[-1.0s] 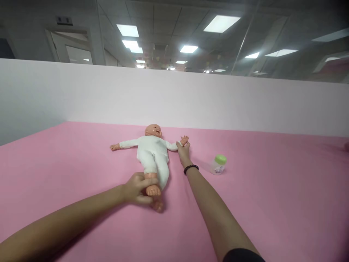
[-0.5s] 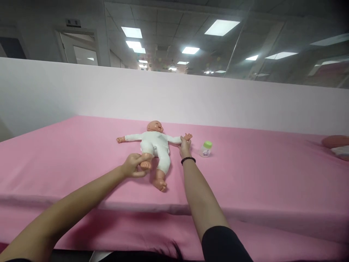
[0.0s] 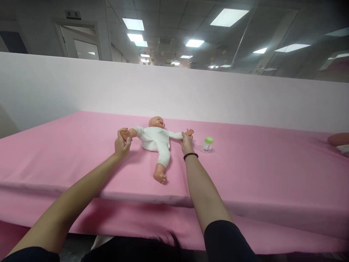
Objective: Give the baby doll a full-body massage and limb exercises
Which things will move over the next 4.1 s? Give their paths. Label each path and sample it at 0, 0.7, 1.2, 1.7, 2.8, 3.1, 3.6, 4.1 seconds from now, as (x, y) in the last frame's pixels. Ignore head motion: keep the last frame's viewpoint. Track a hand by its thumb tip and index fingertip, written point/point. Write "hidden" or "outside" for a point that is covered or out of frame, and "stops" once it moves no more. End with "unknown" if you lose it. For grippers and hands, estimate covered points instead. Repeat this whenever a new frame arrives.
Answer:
right hand: (182, 133)/(188, 130) (164, 133)/(161, 122) (179, 129)/(186, 126) (184, 132)/(189, 128) (185, 135)/(188, 136) (181, 130)/(186, 126) (165, 131)/(164, 125) (186, 127)/(188, 127)

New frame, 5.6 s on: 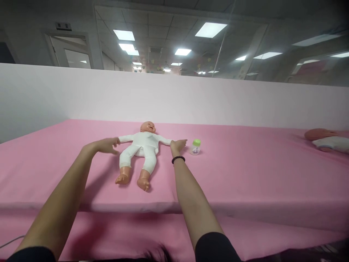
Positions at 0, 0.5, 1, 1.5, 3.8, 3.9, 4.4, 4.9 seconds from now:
left hand: (119, 154)/(120, 146) (120, 144)/(116, 141) (115, 139)/(108, 139) (132, 173)/(126, 179) (123, 131)/(123, 130) (132, 132)/(134, 129) (124, 132)/(125, 129) unknown
right hand: (171, 138)/(183, 135) (144, 168)/(152, 154) unknown

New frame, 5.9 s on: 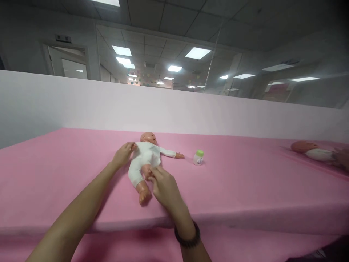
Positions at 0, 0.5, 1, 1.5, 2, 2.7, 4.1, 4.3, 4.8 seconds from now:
left hand: (132, 149)/(134, 145) (134, 147)/(137, 144) (114, 145)/(113, 147) (137, 150)/(140, 146) (111, 147)/(109, 148) (137, 149)/(138, 150) (146, 141)/(143, 133) (151, 144)/(146, 135) (147, 151)/(144, 145)
right hand: (155, 177)/(148, 176) (158, 173)/(149, 171) (173, 192)/(165, 191) (155, 164)/(148, 163) (174, 190)/(165, 186) (154, 164)/(146, 160) (160, 132)/(158, 135) (148, 136)/(152, 133) (148, 145)/(151, 141)

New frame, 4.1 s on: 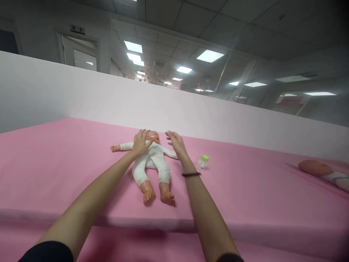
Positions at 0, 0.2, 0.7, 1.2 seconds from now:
left hand: (151, 139)/(149, 130) (155, 142)/(151, 133) (150, 149)/(147, 143) (144, 147)/(143, 143)
right hand: (167, 131)/(164, 134) (153, 134)/(156, 132) (152, 143)/(155, 140) (163, 148)/(165, 148)

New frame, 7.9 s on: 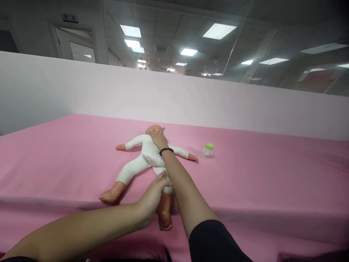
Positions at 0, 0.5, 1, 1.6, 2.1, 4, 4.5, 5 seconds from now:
left hand: (171, 186)/(166, 170) (168, 145)/(172, 132) (152, 142)/(151, 132) (149, 141)/(152, 140) (148, 141)/(152, 139) (148, 148)/(148, 148) (147, 150)/(146, 150) (148, 152)/(146, 152)
right hand: (149, 131)/(165, 128) (165, 131)/(163, 131) (163, 137)/(161, 139) (151, 141)/(150, 141) (152, 142)/(150, 139) (150, 148)/(150, 145) unknown

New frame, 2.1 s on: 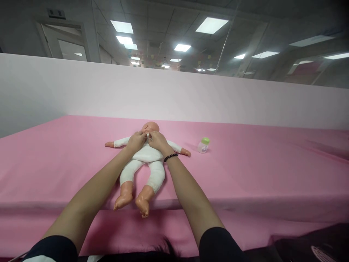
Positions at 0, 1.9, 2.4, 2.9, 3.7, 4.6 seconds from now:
left hand: (145, 138)/(149, 136) (145, 145)/(146, 145) (145, 147)/(144, 148) (145, 149)/(143, 150) (145, 156)/(144, 156) (146, 153)/(144, 152)

